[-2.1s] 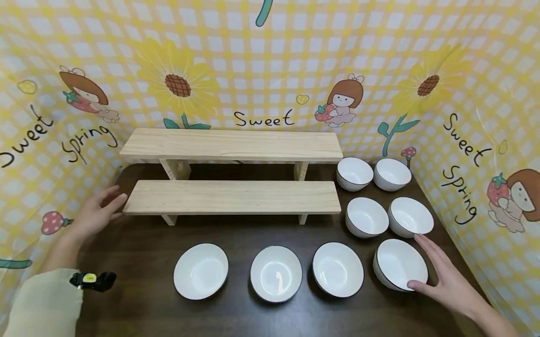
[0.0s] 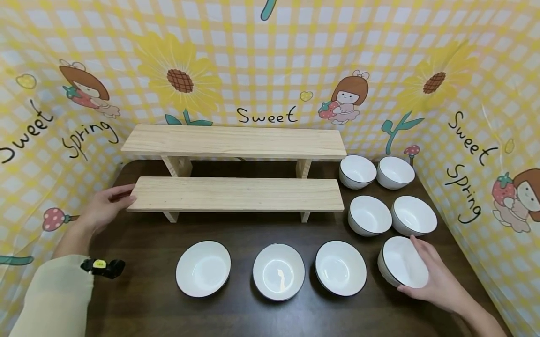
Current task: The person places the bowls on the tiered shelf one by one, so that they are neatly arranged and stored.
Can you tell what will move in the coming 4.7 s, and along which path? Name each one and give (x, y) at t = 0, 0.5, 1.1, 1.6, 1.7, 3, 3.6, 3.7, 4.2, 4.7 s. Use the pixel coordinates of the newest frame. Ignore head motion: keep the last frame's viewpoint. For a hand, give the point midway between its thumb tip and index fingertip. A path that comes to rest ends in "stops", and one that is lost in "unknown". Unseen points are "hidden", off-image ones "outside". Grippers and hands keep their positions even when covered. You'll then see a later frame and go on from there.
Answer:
white bowl with black rim: (404, 263) (407, 249) (387, 216) (354, 198) (346, 195) (251, 164) (222, 155) (217, 153) (194, 146) (186, 140)
right hand: (392, 259) (394, 246) (375, 214) (343, 196) (335, 191) (244, 163) (218, 154) (211, 151) (188, 143) (181, 138)

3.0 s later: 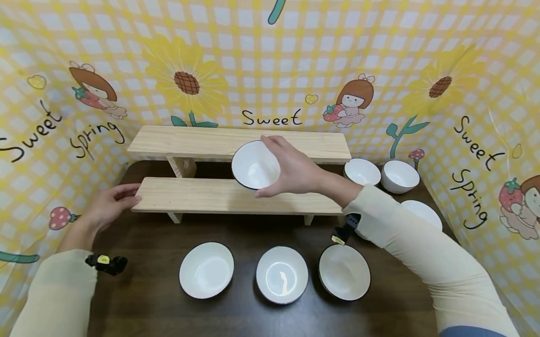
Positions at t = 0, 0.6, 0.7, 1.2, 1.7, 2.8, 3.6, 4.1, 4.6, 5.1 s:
white bowl with black rim: (256, 166) (228, 157) (222, 155) (200, 148) (191, 141) (192, 134) (189, 132) (186, 129) stops
right hand: (249, 165) (223, 155) (217, 153) (194, 144) (187, 139) (191, 131) (188, 128) (186, 125) (184, 124) (194, 129)

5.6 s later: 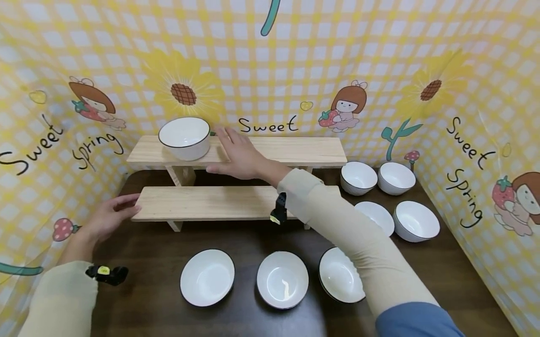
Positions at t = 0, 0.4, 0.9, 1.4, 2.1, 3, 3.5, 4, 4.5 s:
right hand: (204, 147) (227, 170) (256, 195) (288, 213) (320, 241) (344, 270) (335, 275) (332, 273) (330, 271)

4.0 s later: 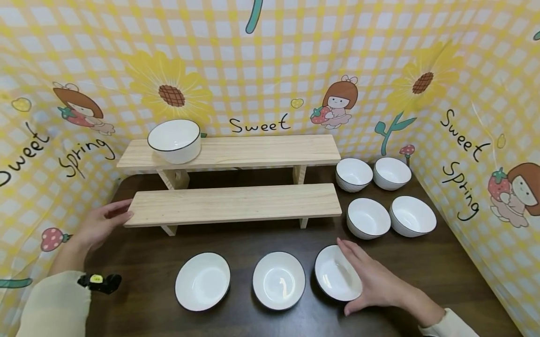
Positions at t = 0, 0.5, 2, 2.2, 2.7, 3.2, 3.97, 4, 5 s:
white bowl with black rim: (339, 272) (339, 273) (344, 255) (346, 248) (347, 235) (343, 217) (323, 195) (322, 194) (294, 173)
right hand: (328, 273) (327, 270) (333, 252) (335, 246) (336, 233) (333, 215) (314, 192) (313, 191) (286, 170)

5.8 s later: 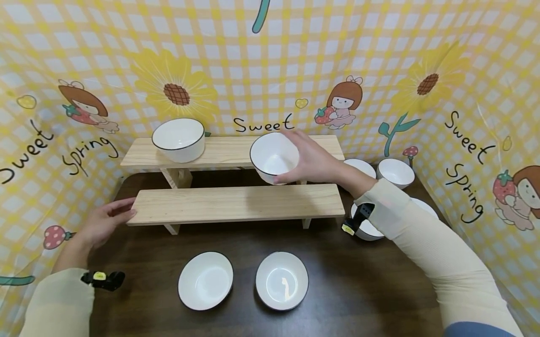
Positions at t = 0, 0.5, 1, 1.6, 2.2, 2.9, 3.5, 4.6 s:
white bowl with black rim: (275, 157) (260, 149) (244, 142) (235, 140) (231, 139) stops
right hand: (267, 154) (254, 147) (237, 139) (226, 138) (221, 138) (221, 132) stops

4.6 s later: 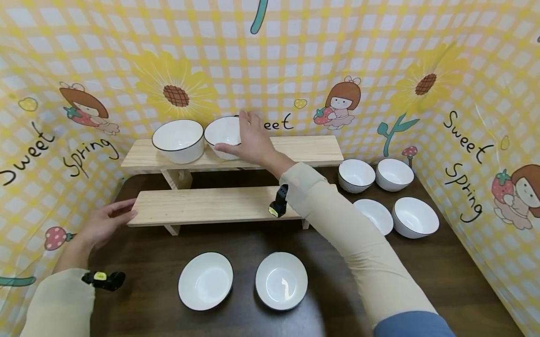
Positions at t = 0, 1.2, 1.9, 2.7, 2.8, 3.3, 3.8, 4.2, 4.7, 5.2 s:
white bowl with black rim: (281, 281) (281, 281) (281, 281) (281, 281) (281, 281) (281, 281) (281, 281) (280, 281) (281, 277) (287, 267)
right hand: (220, 129) (264, 201) (288, 245) (281, 271) (280, 273) (276, 279) (272, 277) (271, 277) (273, 273) (279, 264)

